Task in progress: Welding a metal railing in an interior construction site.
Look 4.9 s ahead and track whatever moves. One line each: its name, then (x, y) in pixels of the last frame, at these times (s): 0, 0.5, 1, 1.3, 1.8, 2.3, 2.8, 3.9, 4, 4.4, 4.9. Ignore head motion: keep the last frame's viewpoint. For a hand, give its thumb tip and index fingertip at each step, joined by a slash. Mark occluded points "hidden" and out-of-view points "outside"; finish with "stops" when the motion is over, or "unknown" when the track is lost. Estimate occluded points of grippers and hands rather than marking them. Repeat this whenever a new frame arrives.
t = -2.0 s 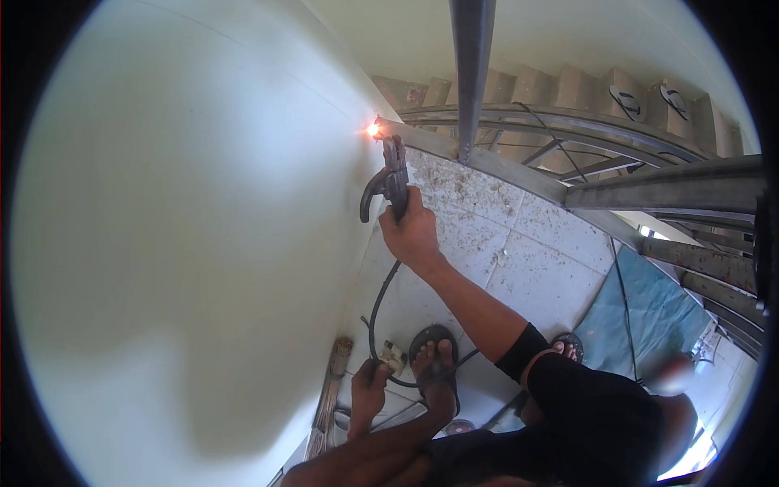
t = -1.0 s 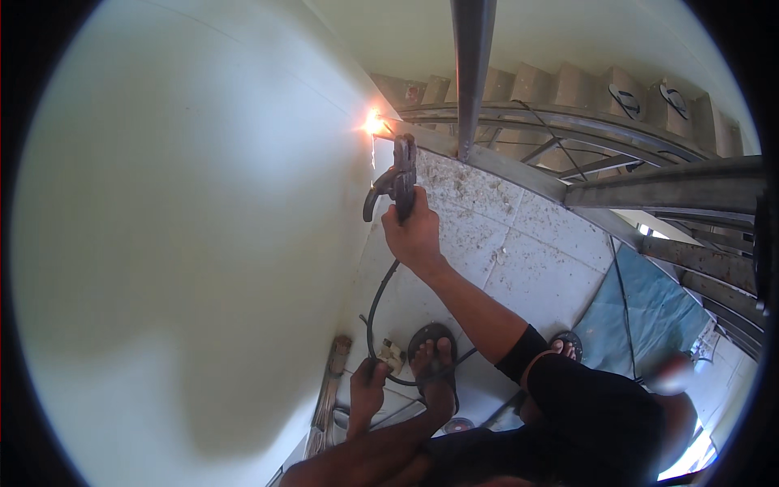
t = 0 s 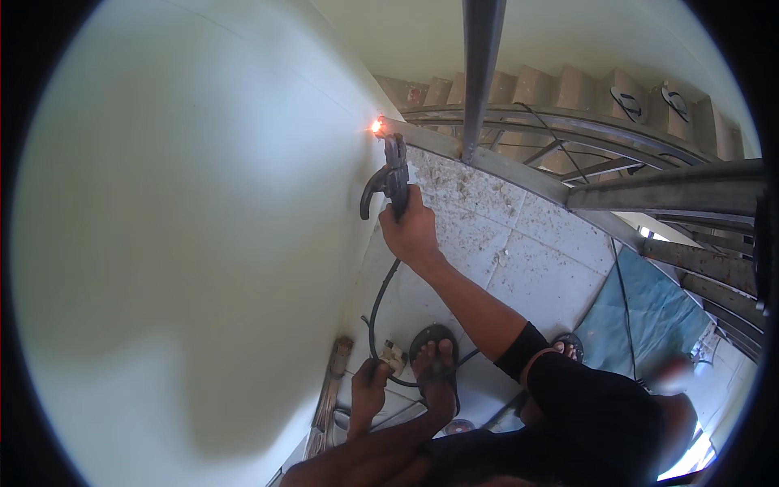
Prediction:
black welding electrode holder: (396, 177) (400, 176) (385, 195) (410, 200) (403, 180) (398, 177) (407, 183) (402, 175) (403, 174) (399, 171) (398, 171)
black welding cable: (371, 328) (368, 330) (391, 339) (384, 336) (383, 336) (382, 334) stops
right hand: (389, 208)/(401, 194) (391, 215)/(400, 203) (413, 230)/(418, 208) (421, 237)/(431, 216) (406, 216)/(415, 200) (399, 211)/(408, 194) (404, 215)/(414, 197) (397, 210)/(406, 193) stops

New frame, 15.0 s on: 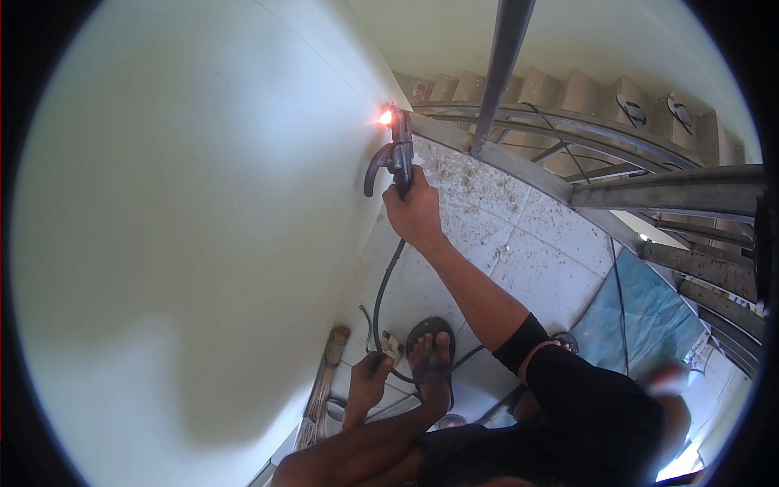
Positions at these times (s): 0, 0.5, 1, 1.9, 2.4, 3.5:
black welding electrode holder: (402, 155) (401, 154) (399, 155) (454, 288) (625, 347) (615, 426)
black welding cable: (376, 318) (375, 316) (375, 317) (467, 365) (489, 389) (597, 364)
left hand: (390, 360)/(389, 361) (390, 360)/(388, 362) (390, 360)/(388, 363) (433, 355)/(422, 350) (501, 346)/(496, 333) (472, 293)/(449, 279)
right hand: (395, 188)/(402, 181) (394, 187)/(403, 175) (393, 188)/(401, 179) (487, 315)/(490, 293) (626, 392)/(638, 374) (602, 425)/(607, 433)

